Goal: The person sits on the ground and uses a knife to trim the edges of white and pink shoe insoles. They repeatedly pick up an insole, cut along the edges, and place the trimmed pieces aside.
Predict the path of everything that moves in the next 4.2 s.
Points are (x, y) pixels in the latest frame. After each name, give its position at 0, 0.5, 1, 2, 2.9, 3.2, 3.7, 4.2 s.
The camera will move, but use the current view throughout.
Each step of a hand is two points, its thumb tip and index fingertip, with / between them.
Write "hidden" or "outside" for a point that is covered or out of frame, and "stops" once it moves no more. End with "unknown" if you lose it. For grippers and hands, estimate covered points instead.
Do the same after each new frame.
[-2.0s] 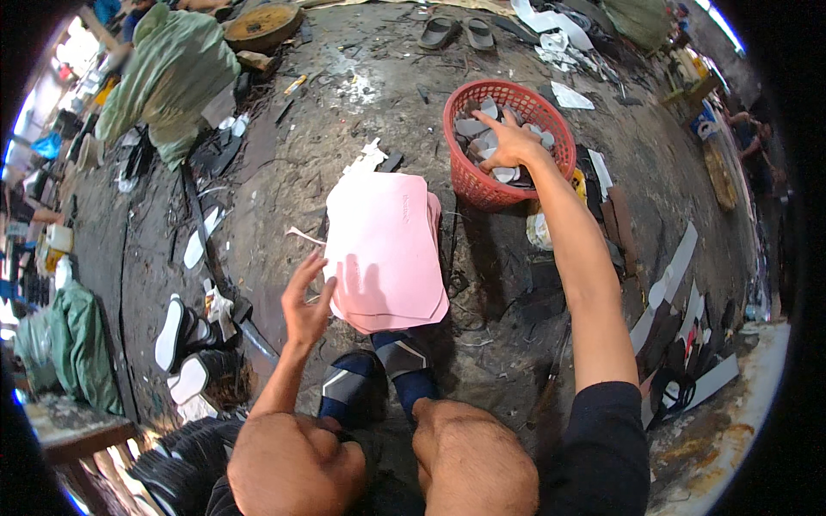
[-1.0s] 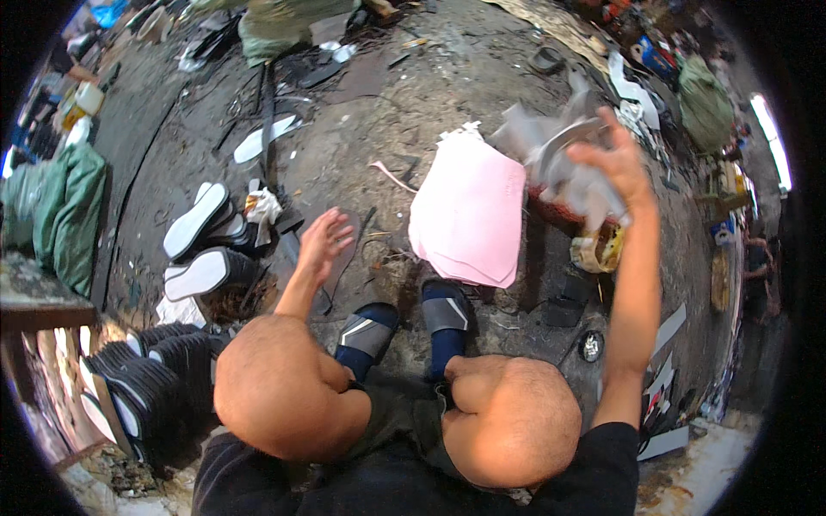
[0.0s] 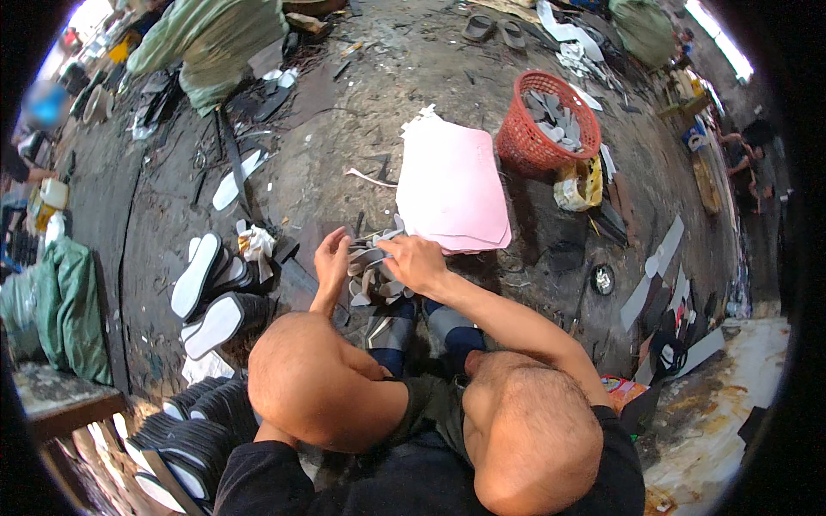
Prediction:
red plastic basket: (546, 124) (549, 119) (555, 102) (544, 102) stops
bunch of gray oval pads: (374, 268) (382, 243) stops
pink sheet: (452, 181) (452, 181) (452, 181) (452, 181) (449, 180) (460, 159) (528, 59) (454, 161)
gray oval pad: hidden (375, 259) (363, 259) (418, 292) (393, 224) (401, 222) (442, 211) (447, 211)
left hand: (346, 237)/(343, 227) (374, 266)/(370, 247) (353, 265)/(351, 252) (423, 320)/(420, 300) (397, 233)/(386, 229) (406, 236)/(399, 231) (441, 228)/(441, 214) (441, 234)/(446, 216)
right hand: (387, 257)/(381, 247) (539, 144)/(541, 126) (552, 123)/(554, 107) (418, 287)/(411, 277) (453, 241)/(447, 232) (485, 152)/(479, 147) (543, 105)/(535, 78) (490, 191)/(483, 184)

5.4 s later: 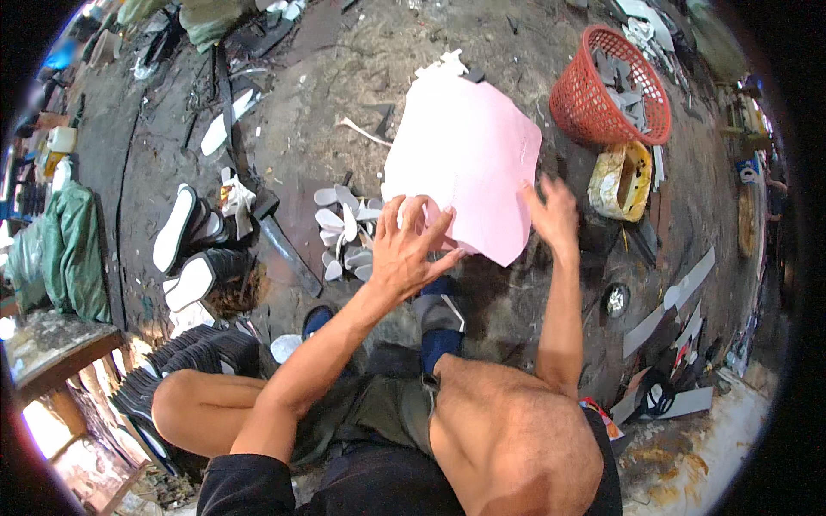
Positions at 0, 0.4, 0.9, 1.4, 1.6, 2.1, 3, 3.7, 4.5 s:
pink sheet: (465, 168) (472, 175) (460, 166) (441, 159) (441, 159) (441, 159) (497, 114) (453, 147) (450, 147)
gray oval pad: hidden hidden hidden (384, 211) (388, 236) (453, 213) (441, 196) (447, 211) hidden
left hand: (452, 252)/(449, 215) (447, 203)/(454, 204) (310, 198)/(307, 178) (395, 240)/(381, 225) (386, 251)/(375, 214) (354, 237)/(351, 227) (431, 217)/(434, 202) (434, 224)/(442, 204) (435, 244)/(432, 227)
right hand: (523, 188)/(544, 178) (483, 216)/(593, 160) (499, 171)/(509, 145) (386, 229)/(389, 202) (389, 251)/(387, 222) (466, 209)/(466, 189) (467, 195)/(472, 186) (471, 214)/(467, 201) (459, 226)/(459, 217)

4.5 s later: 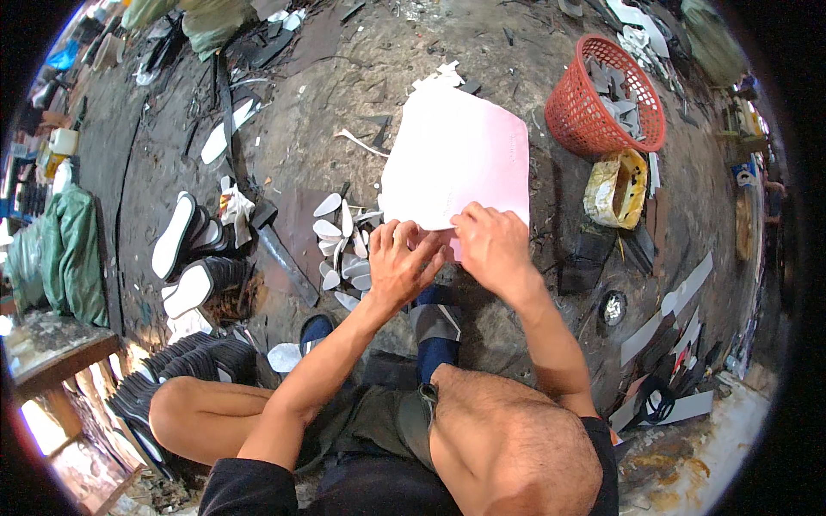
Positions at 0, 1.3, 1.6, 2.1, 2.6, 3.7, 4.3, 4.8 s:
pink sheet: (457, 157) (457, 187) (432, 197) (263, 178) stops
pink sheet: hidden hidden (455, 119) (455, 119) (435, 167) (545, 66) (456, 170) (467, 145)
gray oval pad: hidden hidden hidden hidden hidden (298, 187) (442, 308) (423, 209)
left hand: (439, 253)/(436, 236) (455, 231)/(466, 217) (403, 215)/(399, 198) (262, 189)/(256, 190) (314, 198)/(303, 183) (303, 190)/(281, 170) (428, 314)/(425, 304) (414, 230)/(409, 214)
right hand: (464, 236)/(464, 227) (496, 233)/(553, 167) (503, 214)/(556, 155) (499, 219)/(516, 186) (452, 265)/(447, 241) (510, 164)/(502, 146) (457, 300)/(454, 286) (530, 206)/(527, 202)

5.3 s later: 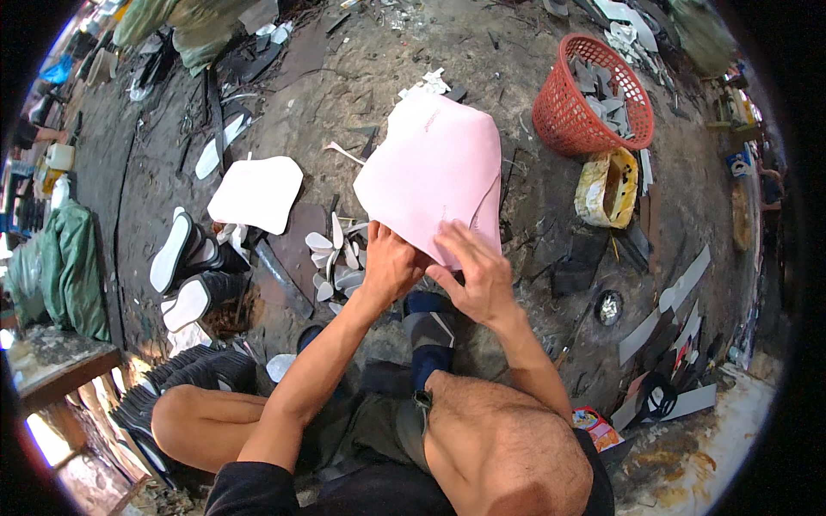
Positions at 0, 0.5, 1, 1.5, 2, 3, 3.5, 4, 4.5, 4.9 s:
pink sheet: (426, 178) (429, 172) (428, 165) (429, 165) (429, 163) (437, 181) (433, 207) (441, 186) (441, 187) (446, 158)
gray oval pad: hidden hidden hidden hidden hidden hidden hidden (334, 229) (417, 299) (440, 249)
left hand: (426, 258)/(430, 236) (428, 254)/(435, 234) (436, 255)/(440, 234) (436, 250)/(438, 233) (436, 264)/(437, 250) (413, 236)/(419, 228) (395, 259)/(418, 223) (341, 236)/(327, 232) (399, 304)/(398, 288) (418, 252)/(417, 240)
right hand: (442, 256)/(444, 235) (465, 246)/(460, 229) (464, 227)/(459, 221) (471, 236)/(463, 223) (460, 226)/(459, 220) (484, 237)/(472, 197) (499, 262)/(537, 198) (470, 212)/(517, 180) (427, 293)/(421, 272) (529, 214)/(524, 210)

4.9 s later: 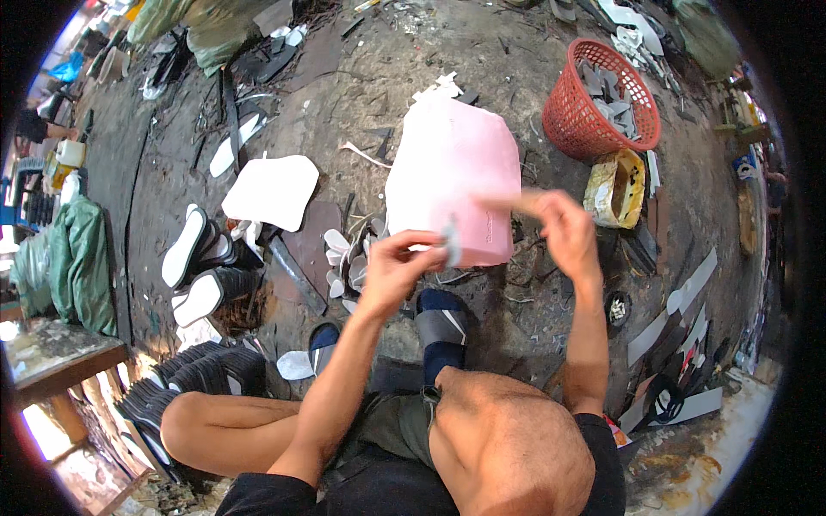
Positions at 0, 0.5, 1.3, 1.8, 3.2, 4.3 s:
pink sheet: (458, 157) (441, 171) (446, 151) (442, 170) (449, 200) (455, 218)
gray oval pad: (452, 245) (454, 238) (458, 228) hidden hidden hidden
left hand: (430, 249)/(429, 237) (444, 255)/(446, 227) (456, 259)/(463, 239) (454, 260)/(450, 244) (411, 269)/(398, 249) (403, 253)/(388, 234)
right hand: (538, 211)/(533, 207) (460, 246)/(463, 231) (473, 210)/(472, 204) (470, 245)/(471, 239) (485, 265)/(489, 222) (524, 260)/(534, 224)

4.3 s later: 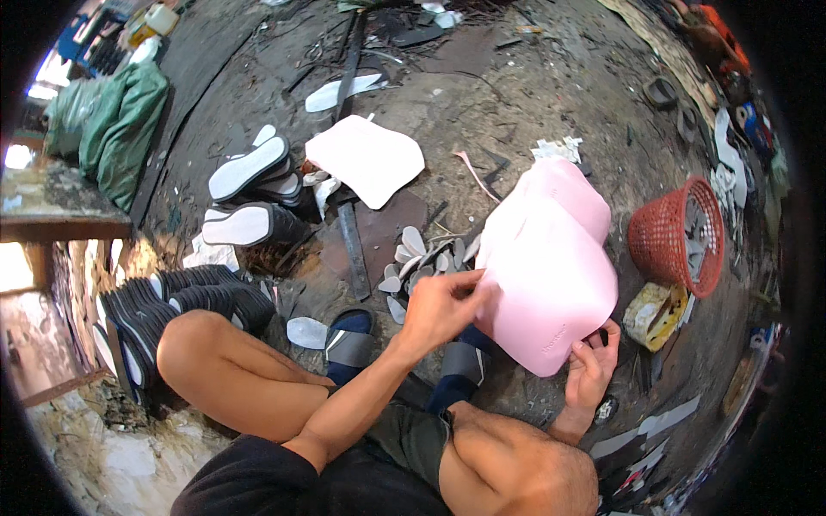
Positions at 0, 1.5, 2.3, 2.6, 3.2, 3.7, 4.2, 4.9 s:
pink sheet: (365, 159) (445, 129) (469, 125) (453, 65) (445, 92) stops
pink sheet: (545, 284) (585, 300) (585, 304) (583, 301) (605, 290) (400, 110) (386, 143) (386, 138)
pink sheet: (570, 193) (570, 193) (570, 193) (570, 193) (570, 193) (570, 193) (570, 193) (557, 239)
left hand: (485, 291)/(476, 265) (428, 191)/(401, 124) (447, 161)/(422, 117) (454, 84)/(423, 65) (508, 201)/(525, 211) (385, 110)/(361, 79) (381, 172)/(353, 160) (374, 149)/(363, 127)
right hand: (576, 345)/(596, 318) (602, 332)/(623, 305) (601, 343)/(616, 322) (599, 341)/(616, 319) (625, 334)/(645, 294) (604, 289)/(630, 265) (562, 312)/(576, 287) (611, 236)/(610, 237)

